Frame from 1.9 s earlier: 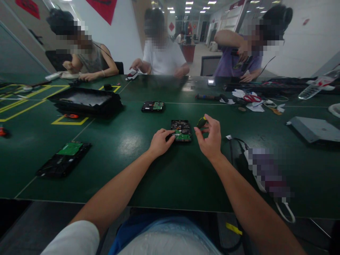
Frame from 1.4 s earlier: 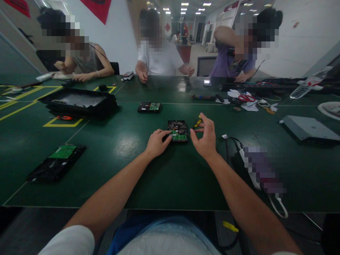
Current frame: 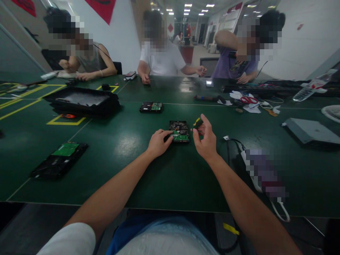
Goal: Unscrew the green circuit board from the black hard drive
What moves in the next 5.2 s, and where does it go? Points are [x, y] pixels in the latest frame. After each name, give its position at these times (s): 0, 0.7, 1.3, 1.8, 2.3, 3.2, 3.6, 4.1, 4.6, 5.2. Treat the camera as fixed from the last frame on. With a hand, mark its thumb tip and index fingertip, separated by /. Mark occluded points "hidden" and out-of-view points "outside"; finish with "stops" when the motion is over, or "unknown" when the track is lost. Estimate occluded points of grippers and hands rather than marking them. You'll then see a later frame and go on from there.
yellow and black screwdriver: [198, 123] [199, 123] [199, 122] [195, 119] [198, 120] [190, 116] [188, 115] [184, 113] stops
black hard drive with green circuit board: [179, 132] [179, 131] [182, 142] [186, 142] stops
left hand: [172, 136]/[172, 131] [170, 119]/[169, 113] [171, 149]/[172, 140] [191, 121]/[192, 112] [206, 110]/[201, 116] [196, 106]/[193, 111] [192, 105]/[188, 109] [188, 104]/[188, 107] [186, 105]/[187, 109] [186, 105]/[188, 110]
right hand: [195, 130]/[202, 114] [194, 130]/[203, 114] [197, 127]/[203, 112] [194, 125]/[200, 109] [201, 130]/[200, 121] [194, 137]/[197, 135] [193, 136]/[195, 133] stops

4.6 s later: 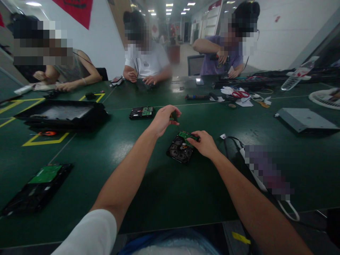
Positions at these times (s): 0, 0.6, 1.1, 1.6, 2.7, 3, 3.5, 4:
right hand: [189, 138]/[191, 134] [189, 139]/[191, 134] [189, 139]/[191, 134] [189, 139]/[192, 135] [196, 134]/[193, 135] [197, 136]/[193, 135] [195, 138]/[193, 135] [195, 138]/[192, 134]

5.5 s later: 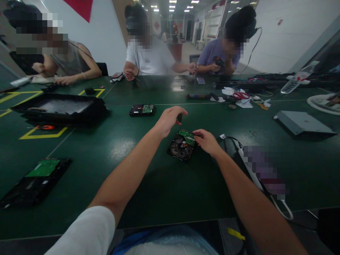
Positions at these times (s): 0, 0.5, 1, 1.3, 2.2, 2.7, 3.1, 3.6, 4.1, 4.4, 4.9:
left hand: [184, 110]/[186, 114] [183, 108]/[184, 112] [182, 108]/[183, 111] [182, 107]/[182, 110] [183, 106]/[182, 108] [184, 107]/[184, 110] [183, 107]/[184, 110] [181, 108]/[182, 110] [182, 107]/[181, 109] [181, 106]/[181, 108] [183, 108]/[185, 111]
right hand: [195, 137]/[192, 133] [195, 137]/[192, 133] [195, 137]/[192, 133] [195, 137]/[192, 133] [195, 137]/[192, 133] [194, 133]/[192, 134] [193, 133]/[193, 135] [193, 133]/[193, 135] [193, 133]/[193, 135] [191, 136]/[193, 134] [189, 142]/[192, 133]

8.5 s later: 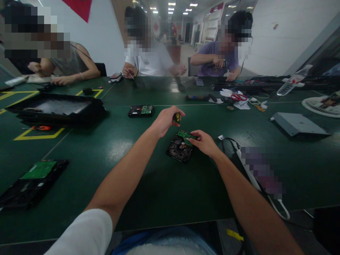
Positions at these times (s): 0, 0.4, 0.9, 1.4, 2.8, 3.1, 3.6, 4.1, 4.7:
right hand: [190, 139]/[190, 134] [194, 135]/[192, 134] [194, 138]/[195, 139] [194, 139]/[194, 140] [196, 138]/[196, 137] stops

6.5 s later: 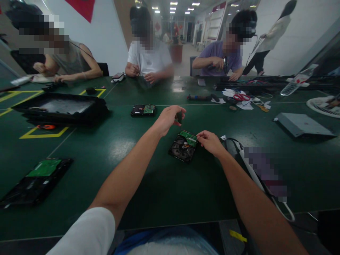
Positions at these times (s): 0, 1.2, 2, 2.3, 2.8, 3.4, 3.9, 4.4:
right hand: [198, 138]/[197, 137] [197, 137]/[195, 137] [195, 137]/[195, 137] [194, 138]/[195, 137] [194, 138]/[195, 136] [194, 138]/[195, 137] [192, 139]/[195, 137] [190, 139]/[195, 137]

